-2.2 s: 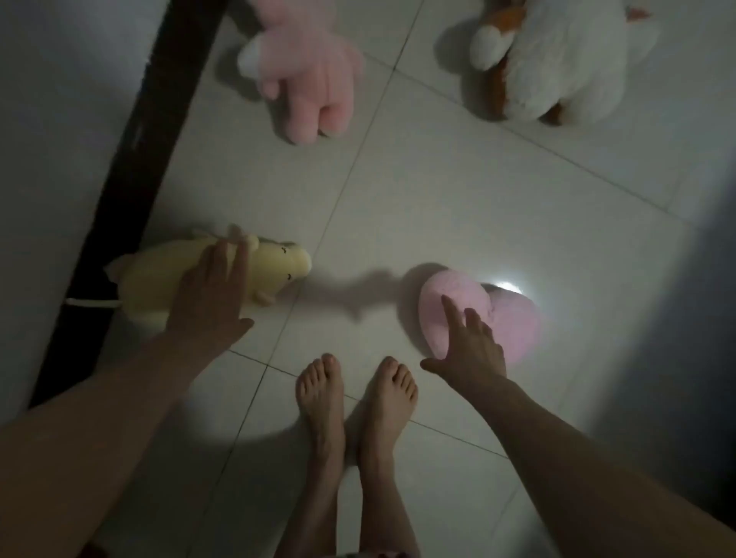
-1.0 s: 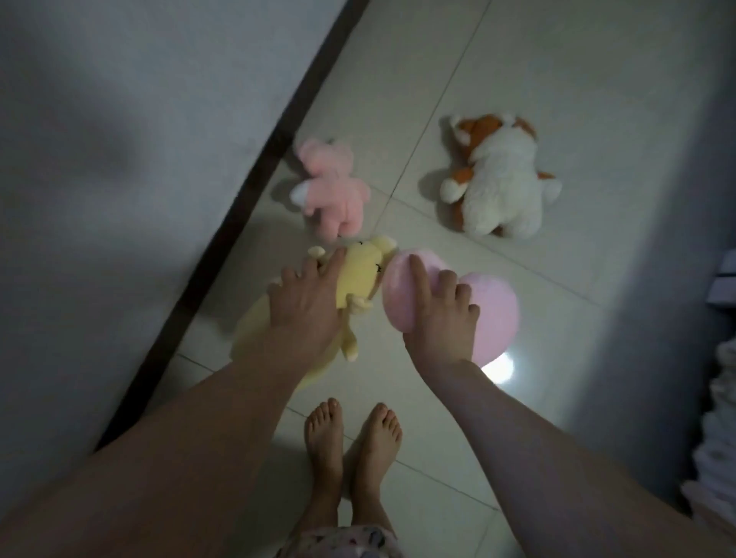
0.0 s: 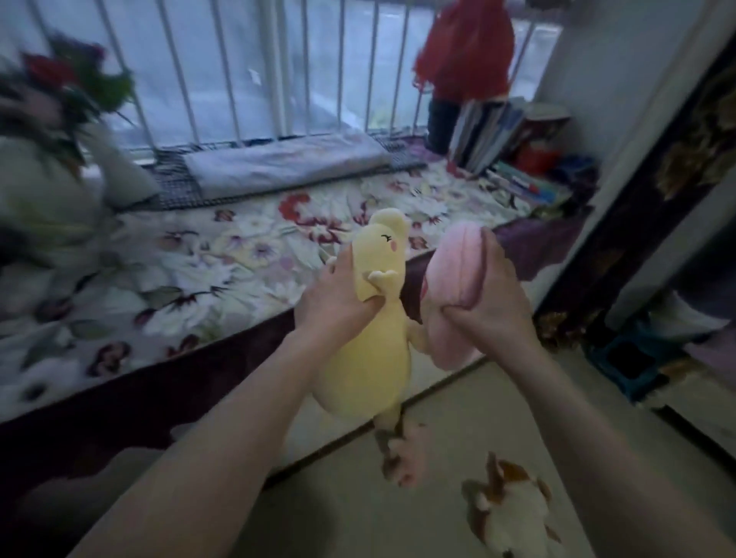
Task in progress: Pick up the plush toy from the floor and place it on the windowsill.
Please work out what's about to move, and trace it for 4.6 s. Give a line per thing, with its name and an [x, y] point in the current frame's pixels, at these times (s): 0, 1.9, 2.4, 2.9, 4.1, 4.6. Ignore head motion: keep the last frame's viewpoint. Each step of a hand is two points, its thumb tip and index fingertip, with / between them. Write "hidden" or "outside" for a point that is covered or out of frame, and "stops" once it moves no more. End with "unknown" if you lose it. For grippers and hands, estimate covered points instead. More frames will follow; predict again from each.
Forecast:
small pink plush animal: [407, 451] [407, 451] [407, 451] [407, 451] [495, 443] [565, 342]
orange and white plush dog: [514, 512] [514, 512] [514, 512] [514, 512] [530, 499] [614, 410]
left hand: [386, 290]/[353, 241] [529, 366]/[524, 340] [458, 455]/[446, 439] [421, 470]/[422, 440] [500, 461]/[504, 445] [576, 371]/[573, 349]
right hand: [439, 303]/[486, 227] [572, 370]/[579, 347] [499, 453]/[512, 437] [477, 492]/[483, 474] [522, 481]/[547, 461] [603, 398]/[635, 366]

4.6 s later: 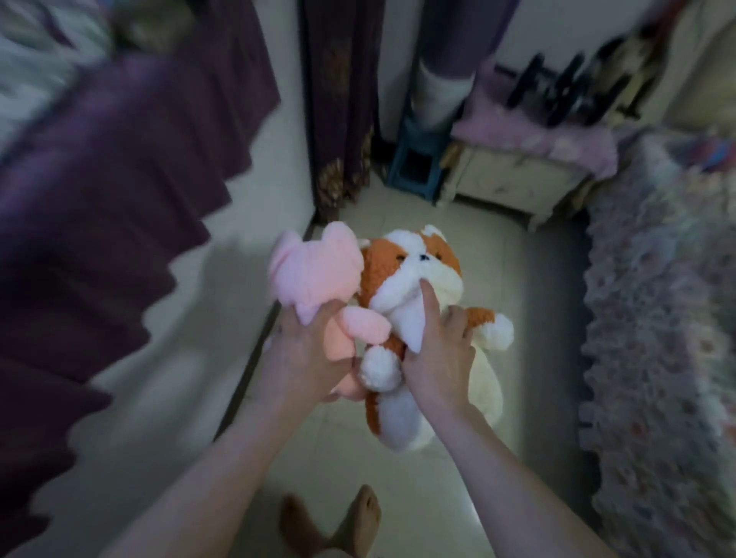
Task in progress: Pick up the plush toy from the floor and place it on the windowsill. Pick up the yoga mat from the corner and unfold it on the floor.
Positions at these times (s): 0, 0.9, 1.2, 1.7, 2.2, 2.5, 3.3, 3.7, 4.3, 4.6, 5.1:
small pink plush animal: [324, 311] hidden hidden outside outside stops
orange and white plush dog: [428, 334] outside outside outside outside outside stops
purple yoga mat: [466, 32] [466, 32] [466, 32] [466, 32] [466, 32] [466, 32] [466, 32] [466, 32] [466, 32] [466, 32] [455, 16]

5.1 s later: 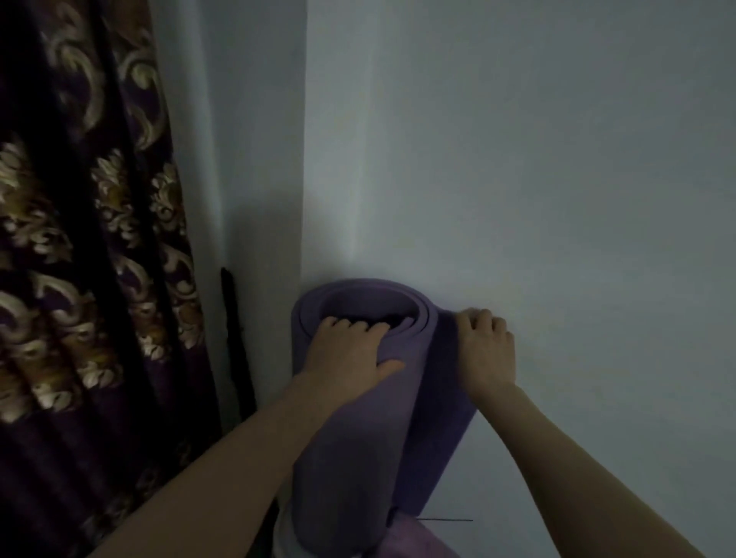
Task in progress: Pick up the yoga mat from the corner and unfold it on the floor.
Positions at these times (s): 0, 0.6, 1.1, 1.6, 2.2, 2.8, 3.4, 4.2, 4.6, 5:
purple yoga mat: [368, 414] [356, 408] [322, 425] outside hidden outside outside outside outside hidden
left hand: [402, 360]/[384, 329] [386, 342]/[373, 310] [336, 385]/[325, 334] unknown
right hand: [476, 359]/[468, 332] [420, 361]/[393, 294] [376, 379]/[347, 323] outside unknown

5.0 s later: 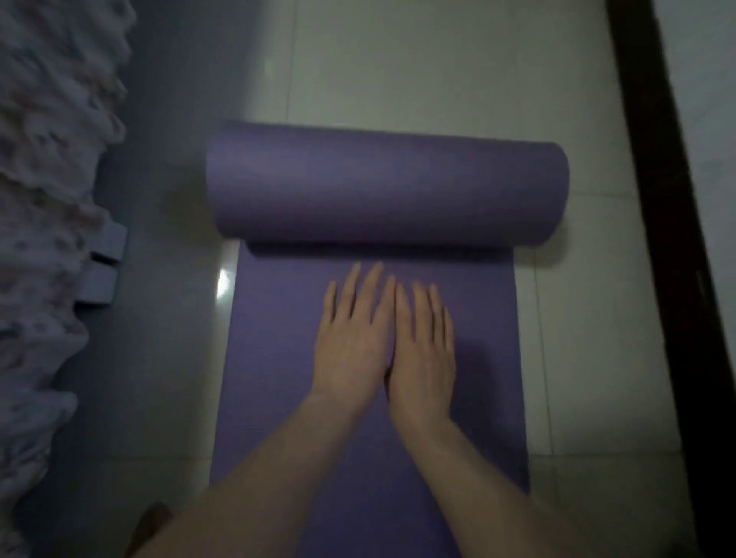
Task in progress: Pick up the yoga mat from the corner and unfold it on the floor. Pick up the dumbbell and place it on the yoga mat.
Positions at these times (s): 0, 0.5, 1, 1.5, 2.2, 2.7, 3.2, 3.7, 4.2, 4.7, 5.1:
purple yoga mat: [379, 299] [375, 174] stops
left hand: [374, 326]/[384, 281] [361, 433]/[366, 371] unknown
right hand: [401, 339]/[409, 287] [438, 411]/[425, 353] unknown

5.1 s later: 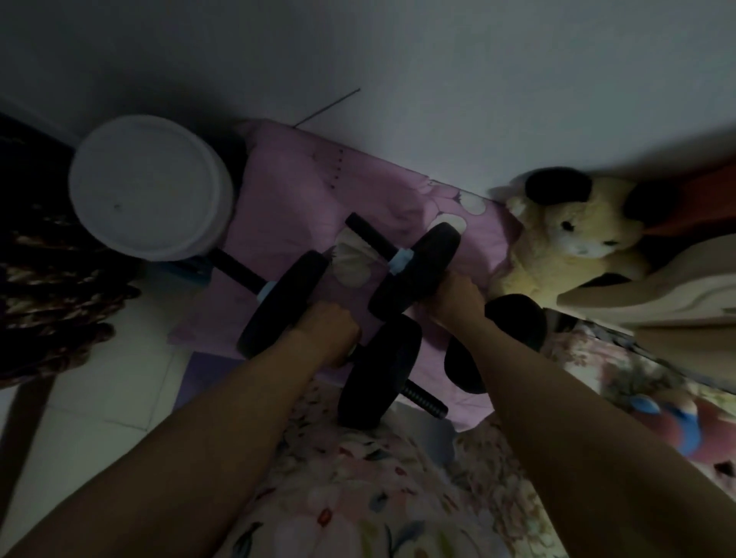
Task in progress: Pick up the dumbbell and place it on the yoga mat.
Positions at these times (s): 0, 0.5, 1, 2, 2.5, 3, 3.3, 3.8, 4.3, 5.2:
black dumbbell: [330, 339] [212, 404] outside outside outside outside outside outside outside outside
black dumbbell: [455, 305] [423, 308] [265, 346] outside outside outside outside outside outside outside
left hand: [348, 350]/[339, 342] [239, 408]/[237, 404] [115, 557]/outside outside outside outside outside outside outside outside
right hand: [423, 287]/[433, 290] [383, 288]/[393, 301] [242, 331]/[251, 350] outside outside outside outside outside outside outside

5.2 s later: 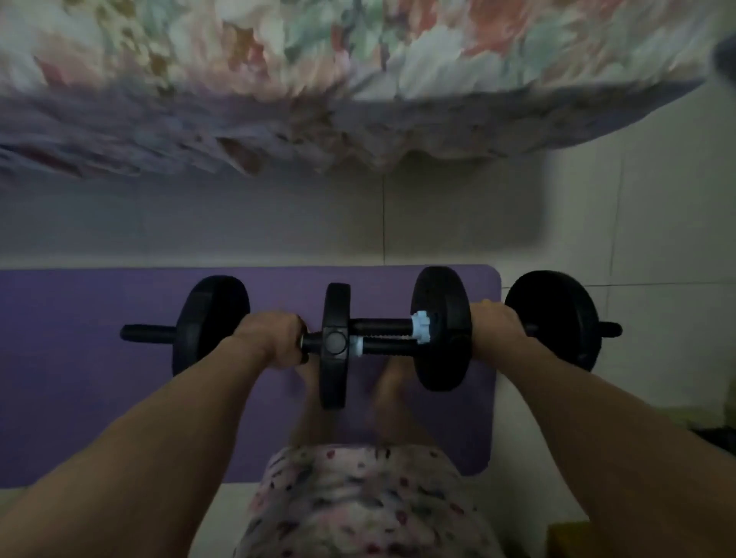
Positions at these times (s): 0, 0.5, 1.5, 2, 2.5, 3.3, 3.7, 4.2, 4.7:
black dumbbell: [273, 341] [279, 277] [286, 248] stops
black dumbbell: [495, 329] [442, 270] [435, 245] [434, 251] [434, 243] [433, 249] stops
left hand: [306, 355]/[294, 352] [303, 289]/[299, 284] [311, 258]/[304, 250] [314, 261]/[308, 252] [309, 268]/[302, 246] [310, 263]/[304, 246] [307, 268]/[305, 239] [300, 265]/[305, 244] [281, 282]/[280, 262]
right hand: [461, 330]/[462, 329] [411, 271]/[417, 267] [408, 242]/[414, 240] [412, 249]/[416, 247] [418, 247]/[420, 235] [413, 249]/[416, 240] [416, 247]/[416, 230] [421, 257]/[415, 237] [536, 276]/[508, 224]

